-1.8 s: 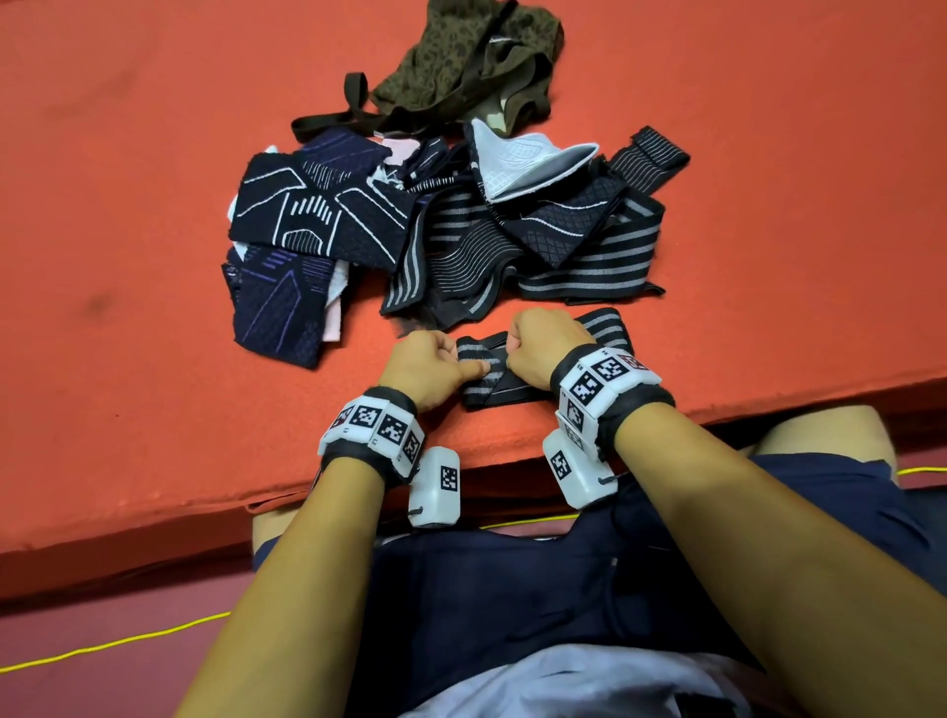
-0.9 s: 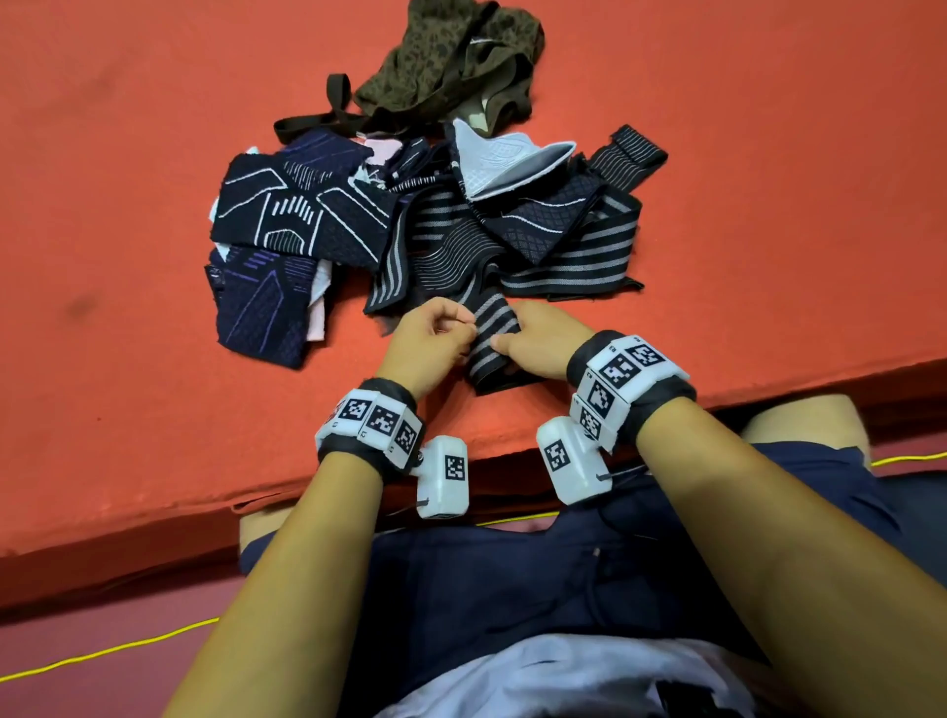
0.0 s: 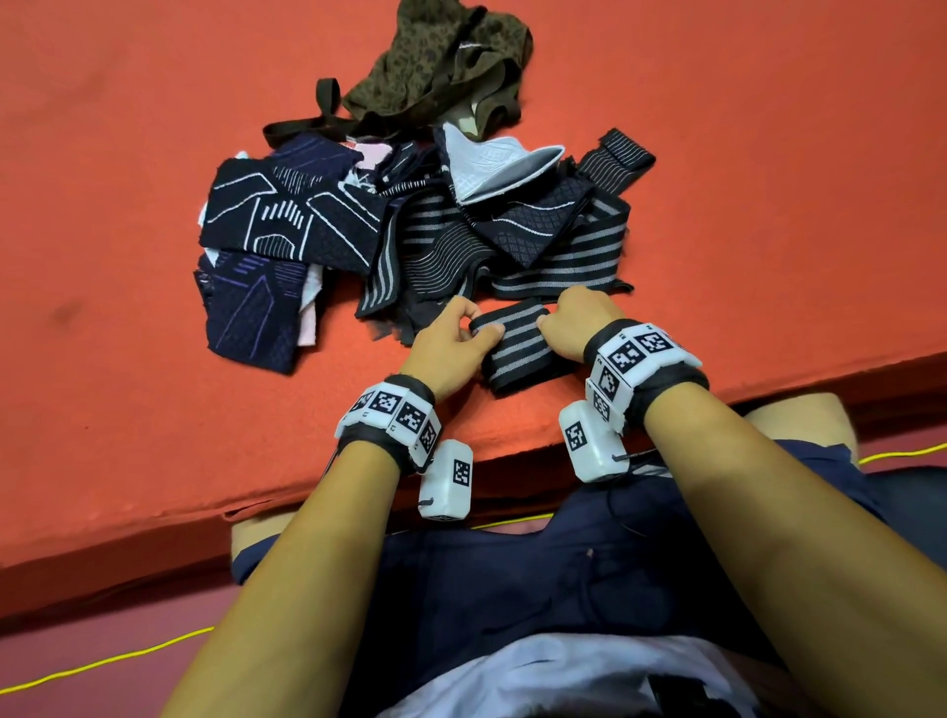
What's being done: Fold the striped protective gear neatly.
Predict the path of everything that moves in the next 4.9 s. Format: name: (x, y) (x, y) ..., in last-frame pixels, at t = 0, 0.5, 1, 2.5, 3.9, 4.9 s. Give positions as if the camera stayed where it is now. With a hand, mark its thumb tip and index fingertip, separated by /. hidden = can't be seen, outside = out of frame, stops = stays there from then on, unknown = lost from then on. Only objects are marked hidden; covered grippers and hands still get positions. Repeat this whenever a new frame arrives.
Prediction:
short black wrap with wide grey stripes: (516, 345) (509, 349) (485, 357) (325, 352) stops
black wrap with thin pinstripes: (445, 264) (445, 264) (445, 264) (436, 261) (454, 272) (448, 305)
left hand: (508, 322)/(487, 327) (510, 335)/(475, 331) (471, 339)/(439, 337) (378, 322)/(386, 312) (430, 319)/(424, 295) (415, 328)/(432, 302)
right hand: (549, 315)/(561, 328) (543, 332)/(560, 338) (500, 359)/(522, 337) (430, 309)/(417, 289) (463, 321)/(478, 324) (459, 321)/(458, 319)

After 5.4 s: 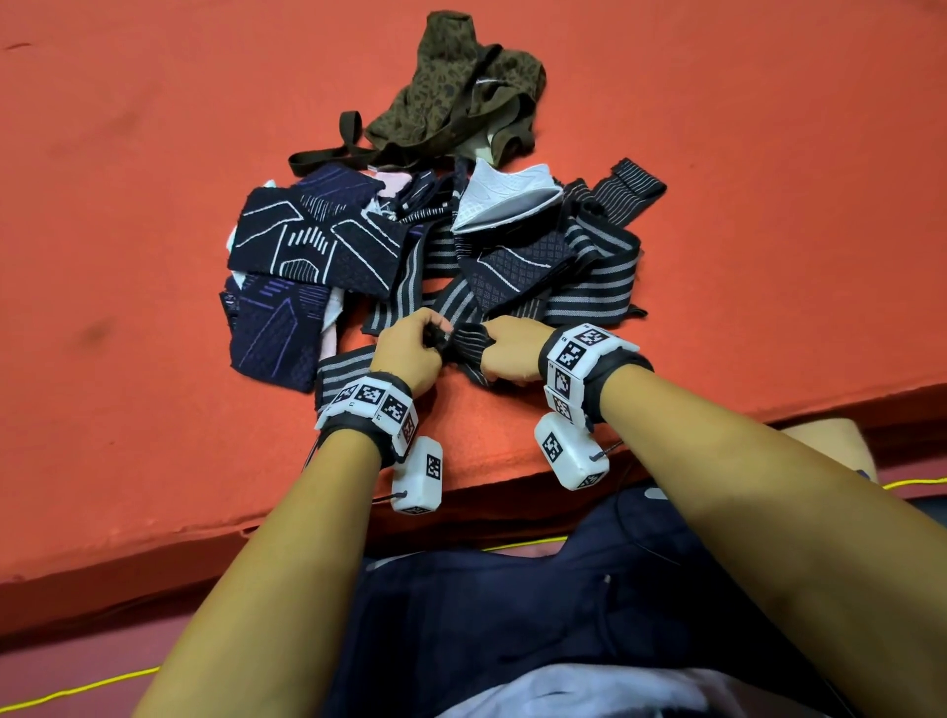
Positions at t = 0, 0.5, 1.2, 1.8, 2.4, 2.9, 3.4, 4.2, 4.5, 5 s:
black wrap with thin pinstripes: (471, 343) (473, 346) (466, 346) (463, 359) (499, 338) (505, 334) (505, 350) (501, 358) (497, 348) (493, 367)
left hand: (433, 351)/(450, 332) (436, 351)/(451, 333) (437, 342)/(457, 324) (438, 332)/(449, 315) (475, 316)/(472, 309) (475, 369)/(468, 332) (457, 326)/(462, 312) (483, 306)/(464, 323) (474, 319)/(456, 302) (464, 383)/(473, 338)
right hand: (486, 363)/(484, 366) (489, 381)/(486, 372) (476, 368)/(451, 350) (469, 371)/(465, 374) (464, 418)/(477, 393) (518, 310)/(523, 301) (527, 312)/(515, 306) (503, 375)/(480, 375) (523, 361)/(504, 375) (541, 252)/(534, 282)

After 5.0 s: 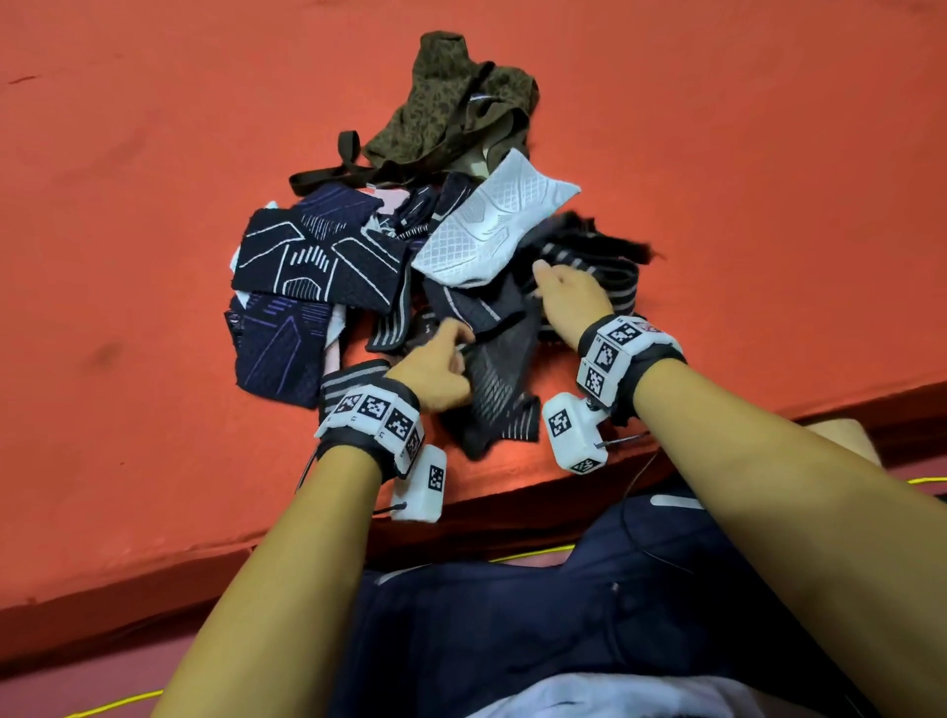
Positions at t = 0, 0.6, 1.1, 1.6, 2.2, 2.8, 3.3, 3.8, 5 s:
black wrap with thin pinstripes: (494, 378) (494, 389) (481, 377) (470, 384) (464, 424) (474, 428) (475, 427) (468, 441) (540, 390)
left hand: (466, 394)/(474, 349) (478, 368)/(491, 347) (439, 355)/(466, 342) (433, 348)/(452, 340) (446, 359)/(459, 355) (471, 384)/(475, 371) (464, 380)/(469, 378) (462, 386)/(469, 378) (534, 390)/(530, 375)
right hand: (538, 263)/(533, 292) (506, 376)/(504, 336) (533, 369)/(514, 330) (496, 368)/(514, 360) (473, 408)/(484, 412) (493, 383)/(515, 384) (481, 391)/(491, 402) (484, 422)/(494, 428) (549, 353)/(585, 364)

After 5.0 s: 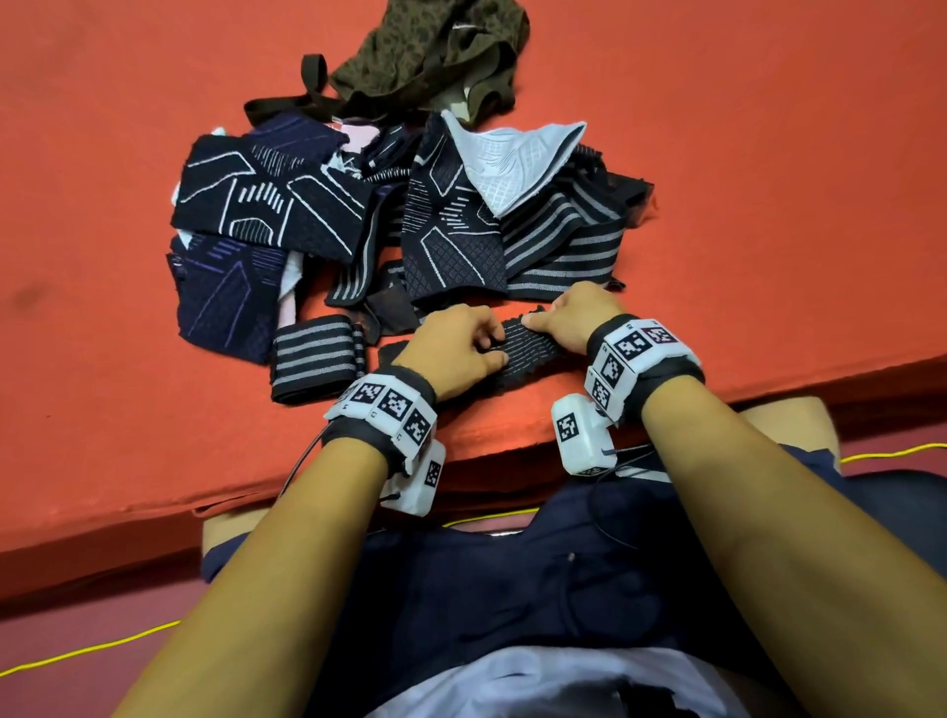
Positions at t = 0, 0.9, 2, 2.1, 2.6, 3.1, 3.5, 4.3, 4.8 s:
black wrap with thin pinstripes: (511, 355) (507, 356) (501, 353) (501, 353) (496, 350) (445, 380) (437, 377) (422, 355) (311, 347)
left hand: (504, 355)/(500, 339) (509, 369)/(505, 340) (515, 370)/(507, 340) (515, 371)/(505, 340) (470, 357)/(472, 349) (462, 314)/(453, 349) (427, 357)/(412, 361) (420, 327)/(390, 301) (323, 319)/(294, 303)
right hand: (521, 317)/(558, 331) (525, 326)/(543, 327) (528, 350)/(533, 346) (529, 349)/(531, 342) (543, 319)/(566, 307) (468, 367)/(462, 352) (456, 367)/(449, 338) (454, 351)/(459, 342) (365, 325)/(384, 326)

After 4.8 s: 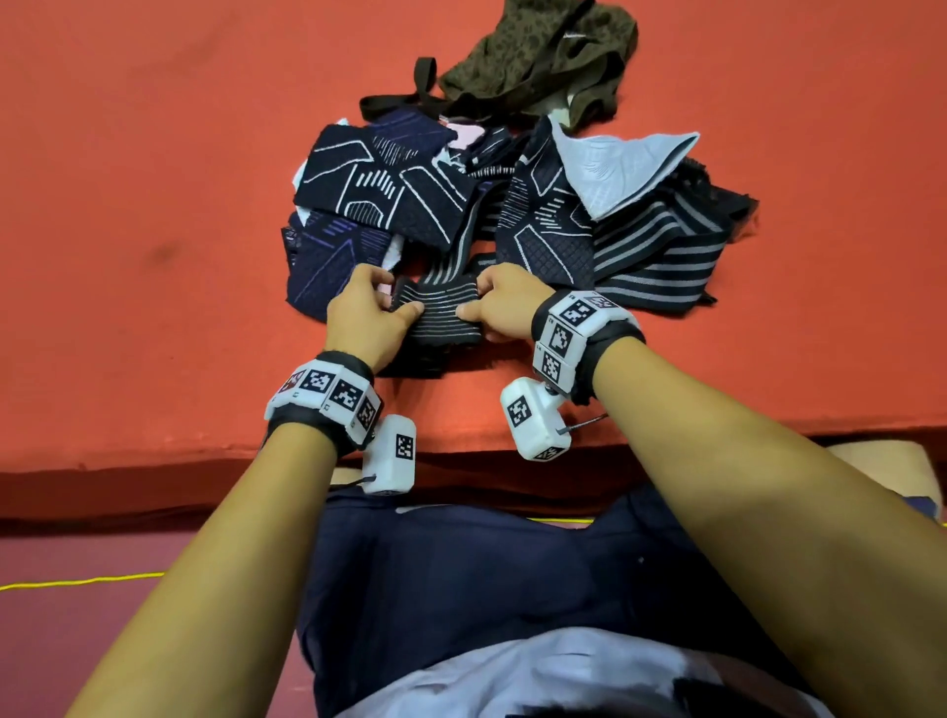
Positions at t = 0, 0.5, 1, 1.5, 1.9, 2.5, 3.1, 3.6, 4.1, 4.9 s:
black wrap with thin pinstripes: (440, 314) (396, 327) (371, 310) (396, 303) stops
long black wrap with wide grey stripes: (660, 255) (660, 255) (660, 255) (660, 255) (596, 269) (544, 293) (544, 311) (550, 308) (551, 306) (564, 303)
left hand: (417, 300)/(392, 283) (378, 313)/(356, 314) (361, 310)/(340, 314) (407, 289)/(412, 264) (483, 304)/(489, 264) (511, 297)/(490, 300) (519, 338)/(514, 326) (513, 323)/(500, 323) (533, 337)/(520, 319) (551, 283)/(546, 270)
right hand: (454, 310)/(472, 313) (417, 321)/(444, 327) (397, 313)/(414, 309) (453, 293)/(460, 301) (546, 276)/(541, 262) (567, 285)/(564, 301) (530, 331)/(549, 313) (532, 325)/(546, 310) (544, 317)/(558, 306) (564, 330)/(556, 316)

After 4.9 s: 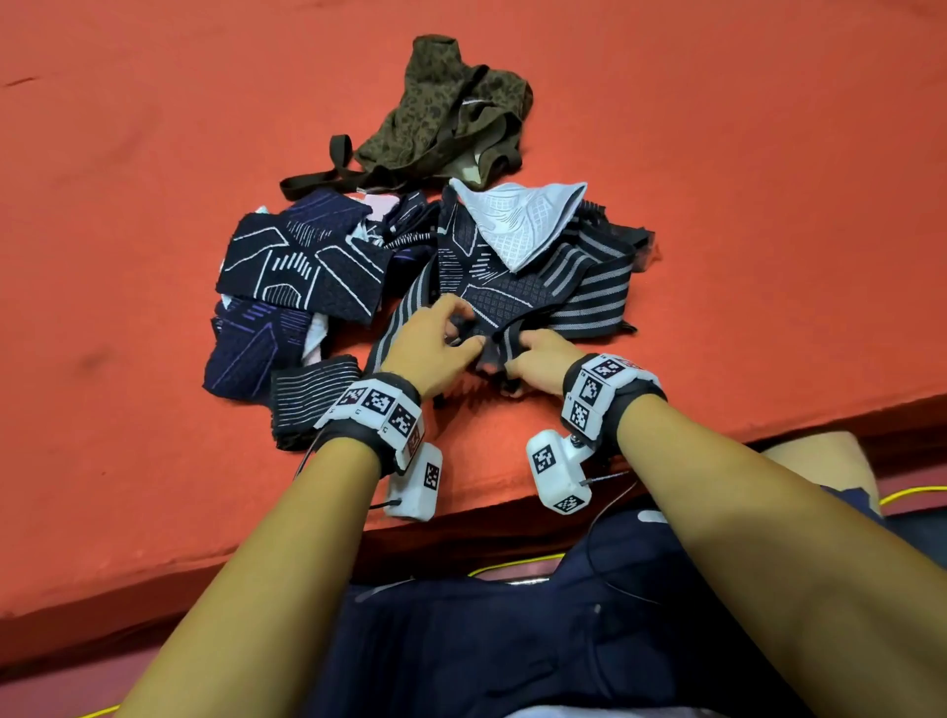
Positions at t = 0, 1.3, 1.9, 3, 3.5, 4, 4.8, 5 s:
long black wrap with wide grey stripes: (496, 352) (485, 338) (481, 351) (506, 372) (489, 387) (493, 379) (501, 343) (507, 332)
left hand: (478, 337)/(473, 325) (488, 361)/(443, 281) (458, 346)/(451, 314) (479, 359)/(471, 340) (480, 338)/(469, 366) (493, 358)/(478, 371) (472, 337)/(462, 355) (468, 328)/(459, 345)
right hand: (503, 377)/(493, 364) (530, 308)/(519, 293) (507, 356)/(505, 362) (519, 323)/(531, 338) (502, 339)/(486, 331) (521, 377)/(494, 353) (511, 368)/(519, 335) (525, 362)/(528, 334)

